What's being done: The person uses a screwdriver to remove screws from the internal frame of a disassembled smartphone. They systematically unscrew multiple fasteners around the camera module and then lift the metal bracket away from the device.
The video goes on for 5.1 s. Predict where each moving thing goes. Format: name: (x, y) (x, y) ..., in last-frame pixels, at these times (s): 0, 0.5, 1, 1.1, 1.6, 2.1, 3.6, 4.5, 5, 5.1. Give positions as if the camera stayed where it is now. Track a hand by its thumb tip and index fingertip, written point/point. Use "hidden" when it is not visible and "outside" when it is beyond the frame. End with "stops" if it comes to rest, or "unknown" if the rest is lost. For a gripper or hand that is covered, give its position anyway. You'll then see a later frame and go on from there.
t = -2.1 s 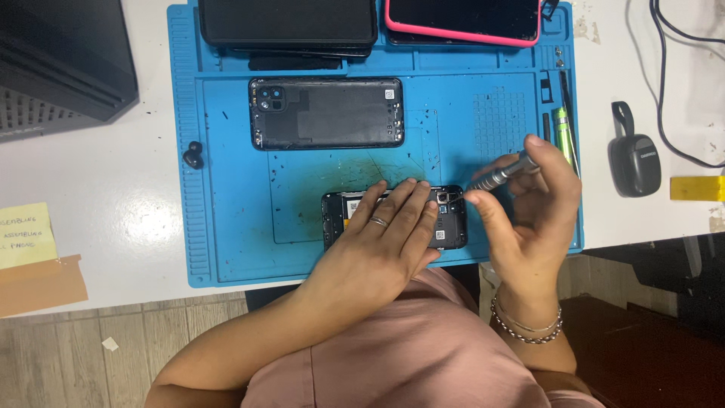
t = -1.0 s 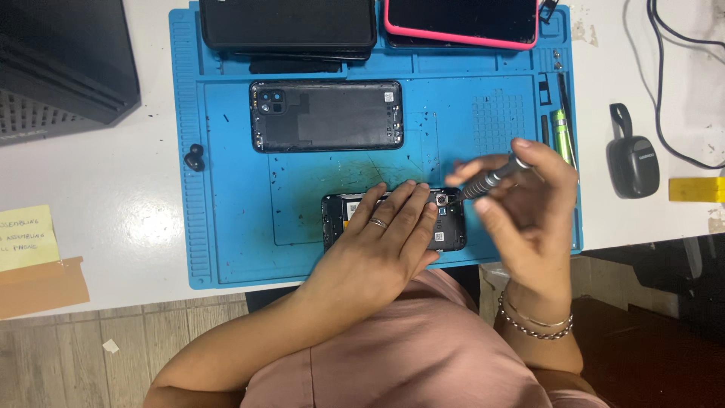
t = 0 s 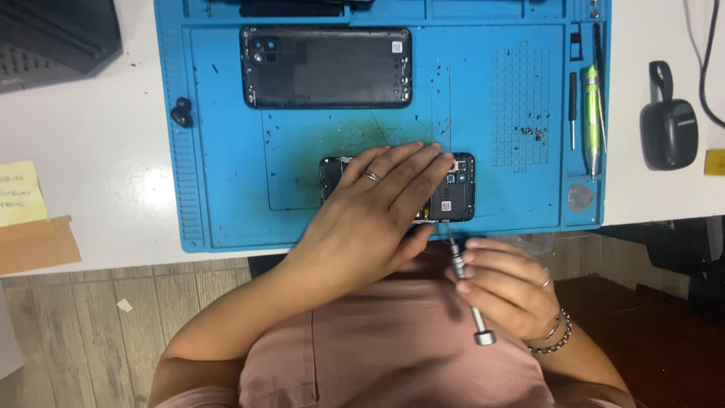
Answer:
silver precision screwdriver: (467, 286) (452, 283) (450, 277) (451, 277) (537, 253) (562, 170) (509, 138) (506, 141) (494, 144) (489, 144)
left hand: (432, 223)/(448, 163) (432, 220)/(446, 161) (441, 219)/(447, 163) (444, 218)/(449, 163) (442, 223)/(441, 185) (438, 220)/(439, 195) (436, 219)/(432, 190) (437, 222)/(433, 191) (435, 225)/(430, 198) (435, 226)/(430, 199)
right hand: (455, 275)/(466, 276) (443, 281)/(448, 282) (445, 273)/(443, 282) (444, 272)/(446, 283) (494, 255)/(525, 251) (527, 169)/(631, 145) (480, 154)/(568, 98) (477, 158)/(558, 100) (480, 159)/(538, 105) (482, 157)/(525, 102)

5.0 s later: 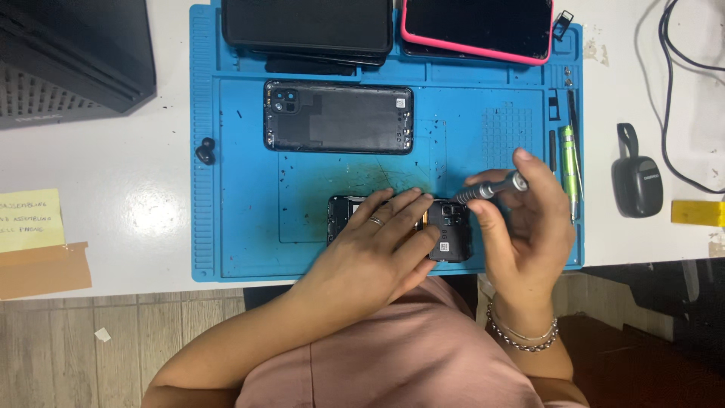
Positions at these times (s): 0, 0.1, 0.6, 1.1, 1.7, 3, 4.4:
left hand: (434, 260)/(429, 235) (434, 261)/(429, 236) (431, 262)/(427, 239) (432, 263)/(429, 237) (433, 264)/(428, 237) (432, 266)/(428, 238) (429, 261)/(443, 247)
right hand: (474, 203)/(523, 160) (476, 201)/(512, 158) (478, 202)/(510, 159) (449, 218)/(506, 166) (467, 199)/(517, 150) (447, 210)/(508, 153) (471, 196)/(530, 149)

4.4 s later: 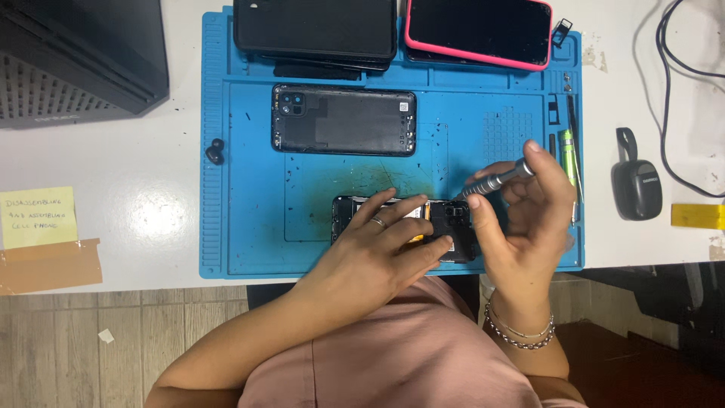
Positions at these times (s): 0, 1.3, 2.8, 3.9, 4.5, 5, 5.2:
silver precision screwdriver: (495, 181) (520, 168) (505, 178) (517, 178) (533, 179) (524, 184) (528, 185)
left hand: (432, 259)/(446, 245) (428, 261)/(443, 248) (431, 259)/(440, 247) (467, 247)/(454, 177) (460, 241)/(446, 176) (447, 263)/(446, 202) (454, 262)/(444, 202)
right hand: (473, 195)/(530, 150) (489, 171)/(559, 142) (488, 181)/(542, 152) (495, 180)/(555, 148) (509, 179)/(588, 153) (501, 187)/(576, 152) (503, 188)/(576, 153)

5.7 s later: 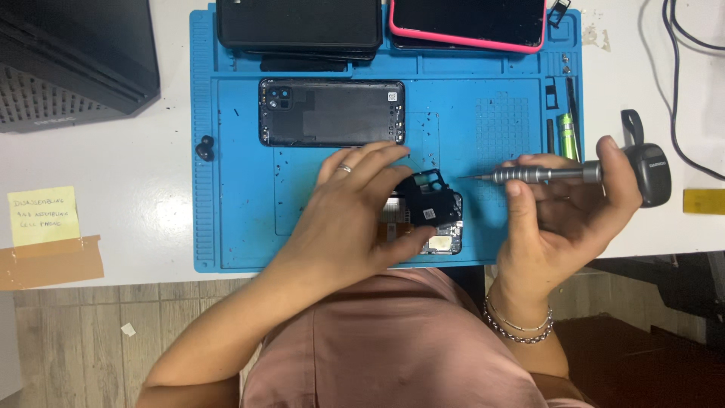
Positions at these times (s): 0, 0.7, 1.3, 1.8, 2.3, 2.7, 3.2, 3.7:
silver precision screwdriver: (535, 175) (528, 179) (500, 194) (489, 192) (485, 189) stops
black camera cover bracket: (429, 198) (438, 167) (426, 148) (426, 144) (426, 144) (424, 143) stops
left hand: (433, 233)/(417, 170) (424, 166)/(418, 172) (415, 121)/(418, 133) (410, 118)/(412, 134) (412, 118)/(411, 136) (411, 117)/(411, 135) (398, 114)/(404, 135) (406, 115)/(407, 134)
right hand: (516, 174)/(607, 150) (503, 175)/(598, 152) (473, 193)/(546, 170) (466, 191)/(534, 168) (462, 190)/(525, 165) (461, 187)/(521, 163) (466, 189)/(514, 168) (470, 189)/(521, 171)

